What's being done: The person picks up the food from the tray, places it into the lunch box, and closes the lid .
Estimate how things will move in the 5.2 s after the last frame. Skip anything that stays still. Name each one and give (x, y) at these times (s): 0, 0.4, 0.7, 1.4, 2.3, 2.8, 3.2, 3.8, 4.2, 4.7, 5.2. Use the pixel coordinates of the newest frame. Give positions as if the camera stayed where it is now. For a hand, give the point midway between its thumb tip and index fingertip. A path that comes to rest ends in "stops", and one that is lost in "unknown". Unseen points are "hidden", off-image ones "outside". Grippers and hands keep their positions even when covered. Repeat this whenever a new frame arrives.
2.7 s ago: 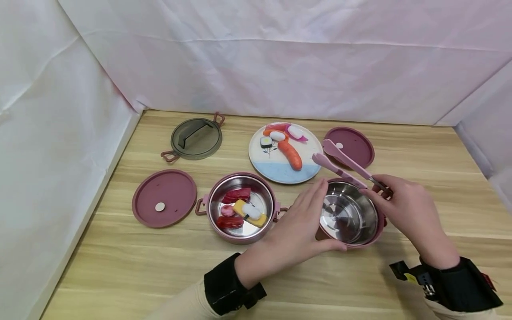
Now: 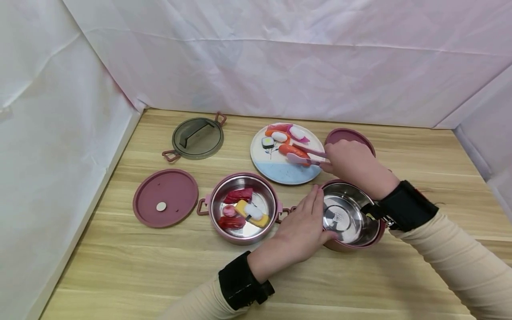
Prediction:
pink tongs: (318, 157) (322, 155) (326, 148) (380, 168) (380, 206) (380, 203) (381, 201) (375, 162) (355, 139) (331, 128) hidden
orange toy sausage: (294, 153) (297, 152) (300, 144) (337, 154) (342, 200) stops
right hand: (329, 166) (334, 159) (342, 156) (398, 175) (392, 211) (392, 211) (396, 208) (384, 166) (364, 144) (343, 130) unknown

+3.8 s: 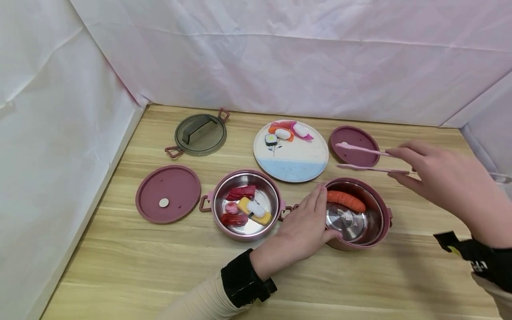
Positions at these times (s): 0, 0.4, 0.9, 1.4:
pink tongs: (381, 161) (360, 138) (336, 126) hidden
right hand: (390, 165) (370, 142) (348, 128) unknown

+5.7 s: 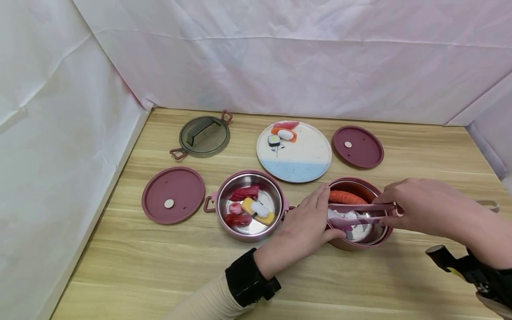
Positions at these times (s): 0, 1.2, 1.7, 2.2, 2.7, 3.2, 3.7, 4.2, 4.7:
pink tongs: (376, 212) (374, 169) (342, 139) (318, 131) (312, 132) (310, 132) (313, 133) (325, 134) (361, 136)
orange and white toy sushi: (286, 134) (286, 134) (286, 134) (286, 134) (283, 132) (284, 132) (288, 132) (296, 129) (319, 126)
right hand: (378, 222) (385, 176) (352, 143) (327, 134) (321, 134) (319, 135) (322, 136) (339, 138) (376, 147)

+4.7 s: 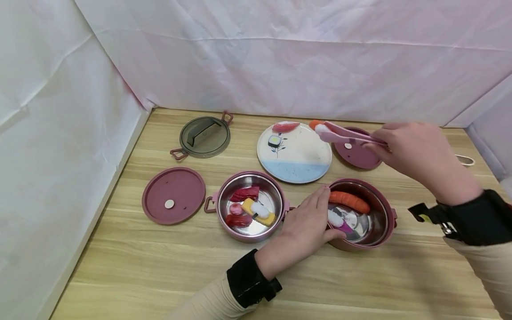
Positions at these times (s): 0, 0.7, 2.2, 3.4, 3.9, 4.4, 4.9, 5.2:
pink tongs: (362, 138) (397, 184) (381, 214) (388, 205) (383, 175) (343, 147) (318, 136) hidden
orange and white toy sushi: (320, 128) (351, 170) (340, 210) stops
right hand: (376, 149) (414, 194) (390, 225) (402, 214) (392, 181) (357, 156) (326, 140) unknown

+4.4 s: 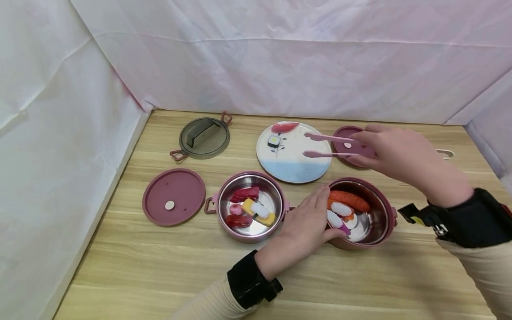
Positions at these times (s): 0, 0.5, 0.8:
pink tongs: (342, 147) (317, 136) hidden
right hand: (356, 155) (325, 140) unknown

